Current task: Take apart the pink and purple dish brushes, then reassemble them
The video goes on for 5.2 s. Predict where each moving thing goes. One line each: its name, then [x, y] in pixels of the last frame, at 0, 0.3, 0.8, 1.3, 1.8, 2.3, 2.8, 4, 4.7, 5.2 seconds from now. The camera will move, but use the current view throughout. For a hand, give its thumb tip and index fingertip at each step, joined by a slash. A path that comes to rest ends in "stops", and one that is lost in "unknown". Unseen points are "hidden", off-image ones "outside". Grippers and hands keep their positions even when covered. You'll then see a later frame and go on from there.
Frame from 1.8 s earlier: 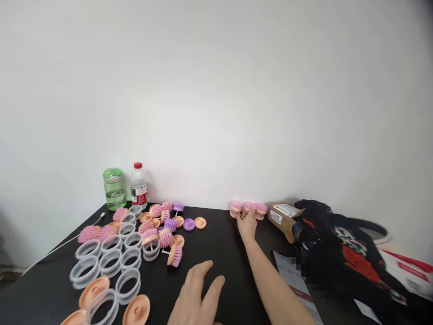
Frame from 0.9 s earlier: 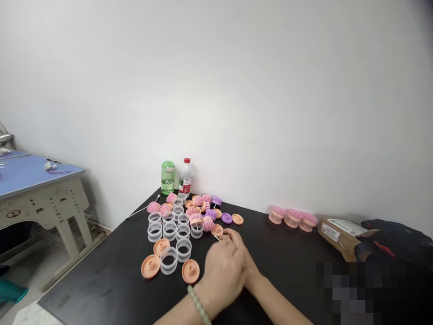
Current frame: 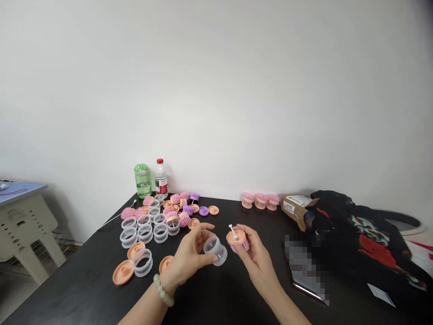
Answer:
pink bristle brush head: [237, 238] [237, 246] [227, 252] [230, 251] [230, 255] [229, 261] [232, 248] [233, 246] [225, 255] [190, 225]
clear plastic brush body ring: [214, 250] [209, 245] [213, 252] [215, 249] [214, 249] [213, 253] [218, 247] [219, 248] [215, 258] [199, 231]
left hand: [221, 260]/[216, 230] [220, 257]/[211, 235] [227, 263]/[219, 246] [221, 254]/[220, 236] [225, 252]/[219, 244] [222, 246]/[217, 256] [222, 254]/[218, 230] [224, 254]/[219, 243] [216, 268]/[222, 247] [201, 228]/[191, 219]
right hand: [235, 242]/[235, 228] [233, 252]/[231, 233] [224, 261]/[222, 241] [225, 258]/[224, 242] [224, 262]/[222, 244] [226, 260]/[220, 249] [225, 256]/[226, 240] [228, 250]/[230, 239] [220, 264]/[222, 242] [219, 223]/[219, 214]

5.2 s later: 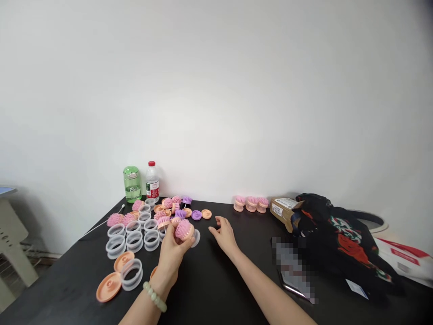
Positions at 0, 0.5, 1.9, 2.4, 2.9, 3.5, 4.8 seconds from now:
pink bristle brush head: [184, 231] [186, 234] [203, 249] [204, 249] [204, 251] [210, 261] [234, 201]
clear plastic brush body ring: [194, 237] [196, 240] [214, 255] [218, 254] [218, 255] hidden hidden
orange round brush cap: [206, 214] [207, 218] [223, 257] [224, 255] [224, 257] [222, 262] [232, 210]
left hand: [196, 235]/[185, 225] [199, 238]/[189, 226] [215, 249]/[211, 250] [219, 260]/[206, 246] [220, 264]/[207, 246] [214, 268]/[214, 258] unknown
right hand: [212, 228]/[212, 218] [205, 218]/[206, 212] [223, 264]/[219, 248] [228, 249]/[219, 239] [227, 252]/[220, 237] [215, 271]/[211, 250] [229, 206]/[237, 206]

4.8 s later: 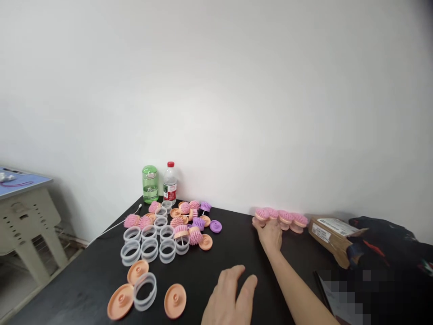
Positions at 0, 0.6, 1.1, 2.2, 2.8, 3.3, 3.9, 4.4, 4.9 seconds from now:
pink bristle brush head: [195, 236] [192, 239] [231, 255] [274, 299] [256, 304] [262, 304] [263, 314] [271, 305] [271, 304]
clear plastic brush body ring: [167, 251] [167, 251] hidden [238, 291] [236, 296] [242, 301] [244, 304] [252, 298] [253, 296]
right hand: [255, 219]/[265, 220] [192, 245]/[185, 234] [231, 254]/[229, 246] [267, 315]/[261, 282] [256, 320]/[251, 287] [261, 321]/[256, 283] [261, 324]/[254, 300] [263, 310]/[258, 292] [266, 304]/[259, 288]

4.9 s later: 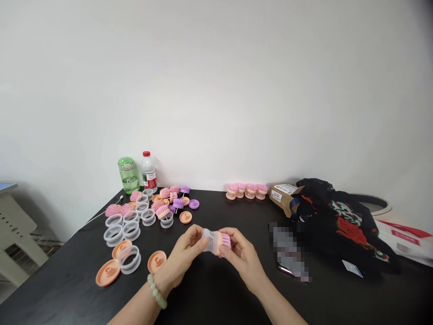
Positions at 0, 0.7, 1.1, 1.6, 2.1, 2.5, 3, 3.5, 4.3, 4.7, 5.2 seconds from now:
pink bristle brush head: [223, 243] [222, 242] [195, 229] [164, 216] [181, 230] [187, 234] [185, 233] [186, 235] [187, 233] [198, 244] [187, 229]
clear plastic brush body ring: [211, 241] [208, 243] [188, 236] [177, 221] [194, 231] [199, 234] [197, 235] [195, 243] [199, 233] stops
orange round brush cap: [157, 262] [157, 262] [157, 262] [159, 268] [208, 236] [207, 234] [206, 235] [203, 241] [206, 233] [205, 234] [204, 236]
left hand: [209, 239]/[211, 237] [214, 254]/[207, 237] [203, 242]/[198, 223] [182, 219]/[174, 206] [198, 236]/[189, 219] [205, 244]/[196, 222] [203, 238]/[194, 224] [200, 228]/[199, 237] [205, 245]/[196, 225] [194, 255]/[203, 232] [201, 234]/[192, 222]
right hand: [219, 244]/[218, 236] [218, 249]/[221, 232] [214, 249]/[216, 232] [155, 278]/[151, 265] [207, 247]/[207, 222] [203, 244]/[206, 226] [203, 243]/[204, 224] [210, 244]/[198, 244] [204, 240]/[202, 226] [206, 252]/[197, 239] [201, 246]/[201, 226]

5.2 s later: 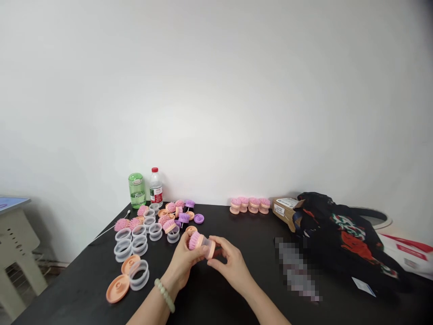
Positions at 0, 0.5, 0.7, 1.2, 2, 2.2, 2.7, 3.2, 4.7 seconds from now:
pink bristle brush head: [196, 241] [197, 242] [203, 249] [223, 215] [227, 202] stops
clear plastic brush body ring: [206, 246] [208, 246] [214, 236] [223, 221] [226, 207] stops
orange round brush cap: [212, 249] [214, 250] [214, 257] [223, 224] [226, 210] stops
clear plastic brush body ring: [139, 246] [139, 246] [139, 246] [139, 246] [139, 246] [139, 246] hidden hidden [207, 250]
orange round brush cap: [191, 230] [191, 230] [191, 230] [191, 230] [191, 230] [191, 230] [191, 230] [191, 230] [222, 259]
left hand: [209, 247]/[200, 236] [211, 251]/[201, 238] [212, 263]/[204, 237] [212, 263]/[209, 236] [199, 253]/[201, 235] [174, 227]/[170, 218] [141, 240]/[143, 231] [132, 242]/[138, 235] [214, 255]/[209, 246]
right hand: [209, 260]/[208, 239] [210, 258]/[208, 239] [211, 261]/[205, 244] [222, 222]/[223, 220] [216, 221]/[215, 217] [195, 233]/[193, 226] [163, 257]/[156, 248] [199, 248]/[194, 241] [219, 269]/[217, 255]

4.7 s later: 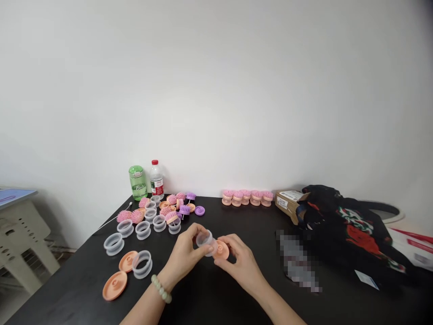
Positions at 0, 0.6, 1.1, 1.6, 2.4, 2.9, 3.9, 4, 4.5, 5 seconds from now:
clear plastic brush body ring: [206, 242] [210, 249] [211, 249] [211, 252] [216, 256] [216, 248] [213, 244] stops
orange round brush cap: [221, 250] [228, 250] [223, 252] [219, 253] [224, 262] [226, 251] [222, 246] stops
left hand: [213, 247]/[208, 238] [222, 259]/[211, 244] [224, 251]/[218, 248] [213, 235]/[216, 253] [222, 254]/[221, 255] [225, 257]/[215, 241] [223, 252]/[215, 238] [223, 256]/[216, 236] [221, 255]/[215, 233] [223, 251]/[217, 240]
right hand: [218, 260]/[216, 246] [220, 264]/[224, 244] [218, 272]/[218, 233] [218, 267]/[217, 240] [222, 244]/[220, 268] [226, 240]/[222, 256] [219, 251]/[217, 242] [219, 256]/[217, 239] [223, 250]/[219, 244] [221, 255]/[219, 241]

